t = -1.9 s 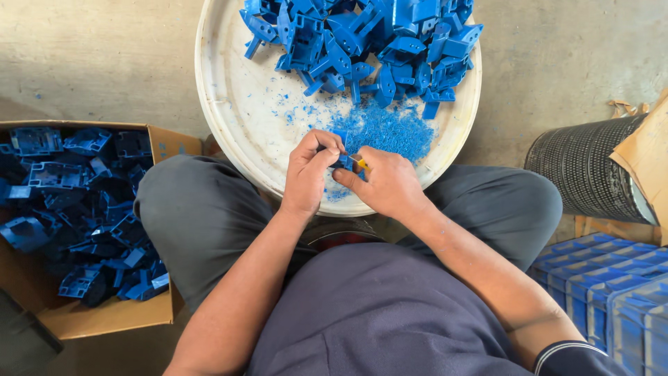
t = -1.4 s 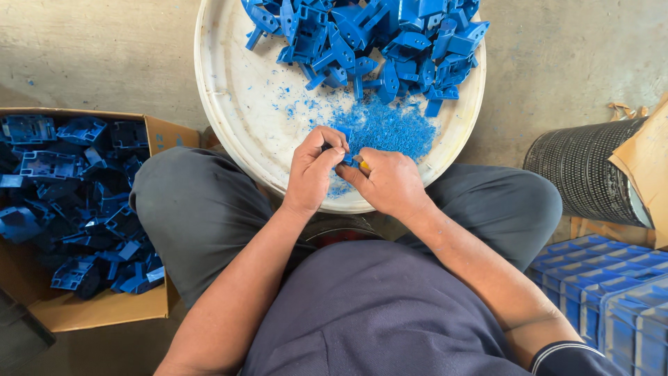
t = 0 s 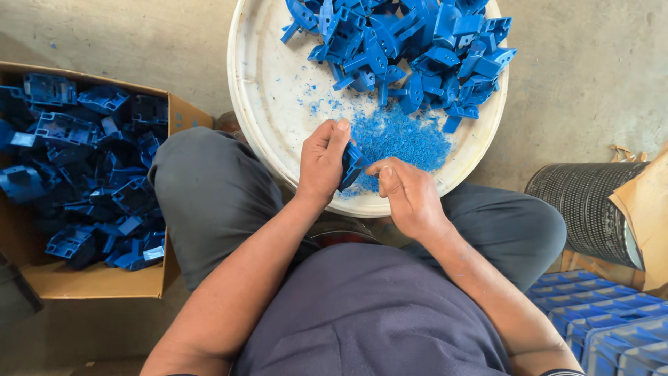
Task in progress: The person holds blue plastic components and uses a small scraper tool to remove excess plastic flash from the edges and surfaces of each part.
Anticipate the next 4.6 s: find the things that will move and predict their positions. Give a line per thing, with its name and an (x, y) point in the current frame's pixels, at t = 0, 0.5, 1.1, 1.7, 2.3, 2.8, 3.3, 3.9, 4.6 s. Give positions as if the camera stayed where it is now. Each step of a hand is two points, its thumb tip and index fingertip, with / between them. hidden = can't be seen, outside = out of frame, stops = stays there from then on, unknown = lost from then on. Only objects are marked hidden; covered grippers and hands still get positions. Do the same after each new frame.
yellow-handled scraper tool: (376, 173) (366, 174) (365, 175) (365, 171) (382, 162) (377, 168) (376, 171) (365, 185) (371, 178)
left hand: (349, 126)/(349, 145) (353, 130)/(342, 151) (354, 131)/(342, 153) (355, 132)/(343, 153) (359, 130)/(356, 145) (365, 139)/(357, 154) (366, 139)/(357, 154) (358, 132)/(351, 150) (359, 131)/(352, 149)
right hand: (383, 168)/(371, 173) (367, 174)/(365, 170) (365, 176)/(366, 172) (363, 173)/(366, 168) (383, 164)/(376, 151) (348, 197)/(378, 172) (344, 204)/(375, 172) (341, 194)/(370, 186) (341, 194)/(372, 182)

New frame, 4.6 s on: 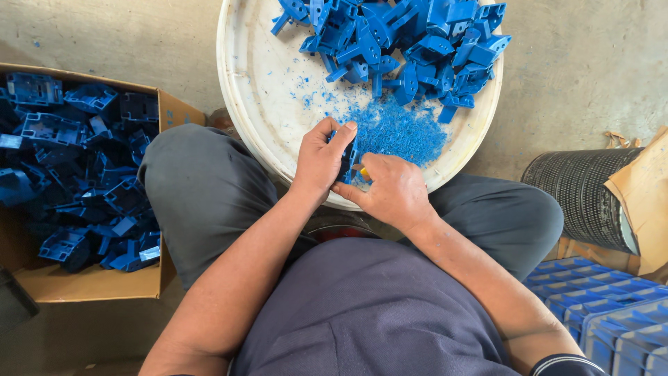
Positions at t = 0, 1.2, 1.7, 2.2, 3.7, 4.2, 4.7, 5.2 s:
yellow-handled scraper tool: (364, 172) (363, 175) (371, 163) (367, 168) (369, 161) (365, 164) (371, 170) (362, 147)
left hand: (352, 125)/(345, 144) (349, 124)/(343, 143) (326, 116)/(331, 132) (327, 117)/(332, 133) (345, 121)/(337, 137) (350, 125)/(339, 139) (345, 123)/(337, 137) (348, 127)/(344, 143)
right hand: (334, 189)/(366, 176) (334, 188)/(369, 181) (343, 170)/(370, 176) (346, 165)/(368, 179) (343, 179)/(368, 165) (340, 180)/(365, 166) (361, 170)/(369, 176) (365, 144)/(375, 147)

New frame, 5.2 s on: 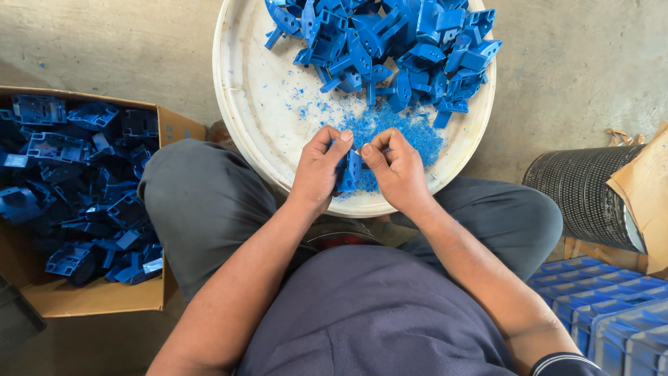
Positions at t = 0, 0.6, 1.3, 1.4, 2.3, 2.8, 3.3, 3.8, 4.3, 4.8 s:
blue plastic component: (349, 170) (349, 169) (343, 164) (342, 168) (338, 172) (336, 167) (334, 168) (334, 163) (339, 169) (337, 169)
yellow-handled scraper tool: (362, 153) (360, 185) (375, 171) (372, 174) (364, 185) (366, 180) (361, 183) (362, 181) (373, 172) (383, 161)
left hand: (347, 134)/(344, 149) (342, 131)/(339, 146) (333, 135)/(332, 152) (331, 136)/(327, 157) (326, 140)/(322, 164) (322, 139)/(328, 148) (322, 139)/(330, 146) (321, 138)/(327, 134) (348, 145)/(330, 145) (341, 142)/(324, 146)
right hand: (366, 149)/(375, 151) (362, 182)/(370, 180) (351, 191)/(364, 167) (348, 194)/(364, 172) (345, 197)/(371, 193) (345, 191)/(367, 190) (341, 191)/(367, 194) (343, 190)/(356, 191) (351, 180)/(358, 172) (367, 163)/(366, 159)

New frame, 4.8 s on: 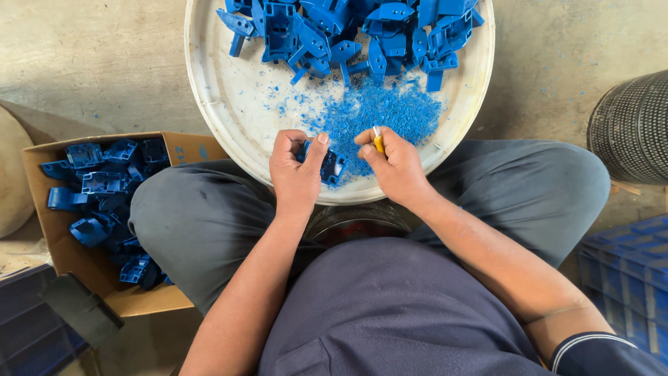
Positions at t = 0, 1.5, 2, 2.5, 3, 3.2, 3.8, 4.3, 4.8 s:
blue plastic component: (328, 164) (336, 180) (333, 169) (333, 171) (336, 178) stops
yellow-handled scraper tool: (379, 144) (368, 185) (364, 171) (363, 160) (355, 165) (353, 167) (354, 168) (354, 183) (355, 183)
left hand: (325, 136)/(310, 143) (341, 157)/(330, 158) (329, 142)/(317, 148) (327, 142)/(329, 145) (332, 146)/(328, 150) stops
right hand: (360, 150)/(360, 145) (345, 201)/(377, 188) (340, 191)/(359, 181) (344, 174)/(354, 167) (332, 211)/(349, 166) (331, 212)/(354, 171) (329, 210)/(357, 173) (328, 204)/(363, 189) (332, 204)/(359, 184)

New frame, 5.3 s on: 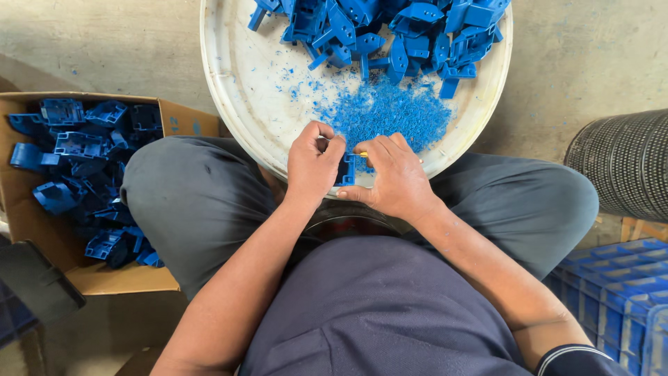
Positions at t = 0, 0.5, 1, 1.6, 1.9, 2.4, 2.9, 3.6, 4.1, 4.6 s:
yellow-handled scraper tool: (363, 155) (359, 175) (372, 156) (367, 155) (365, 158) (362, 174) (366, 154) (359, 169) (370, 155) (368, 161)
left hand: (341, 138)/(334, 143) (338, 136)/(332, 141) (330, 126)/(340, 144) (332, 132)/(340, 146) (336, 134)/(341, 148) (330, 130)/(330, 155) (328, 130)/(328, 154) (331, 132)/(334, 153) (326, 129)/(331, 142) (340, 137)/(336, 146)
right hand: (338, 197)/(359, 152) (336, 192)/(364, 178) (354, 164)/(359, 156) (340, 179)/(364, 158) (338, 181)/(365, 165) (340, 178)/(365, 185) (342, 174)/(365, 154) (340, 177)/(366, 174) (345, 170)/(361, 154) (342, 173)/(363, 167)

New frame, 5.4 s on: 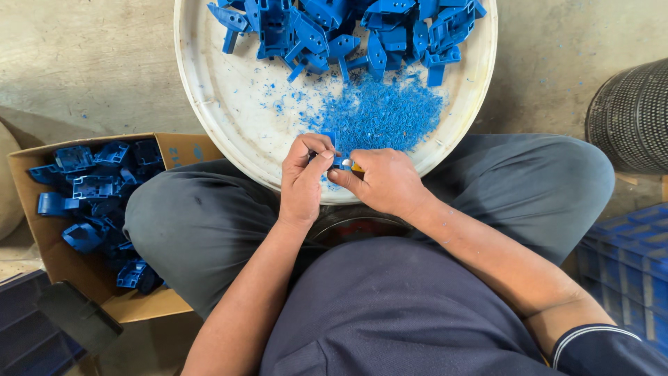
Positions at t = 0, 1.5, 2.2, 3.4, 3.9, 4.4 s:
blue plastic component: (332, 157) (332, 173) (336, 167) (328, 158) stops
yellow-handled scraper tool: (355, 165) (349, 163) (352, 163) (344, 172) (346, 163) (343, 177)
left hand: (328, 157)/(324, 155) (326, 142)/(327, 157) (330, 136)/(329, 153) (320, 129)/(324, 149) (321, 128)/(327, 147) (316, 126)/(322, 145)
right hand: (330, 178)/(363, 178) (326, 208)/(351, 167) (329, 199)/(353, 167) (321, 196)/(350, 171) (322, 201)/(353, 166) (317, 200)/(352, 176)

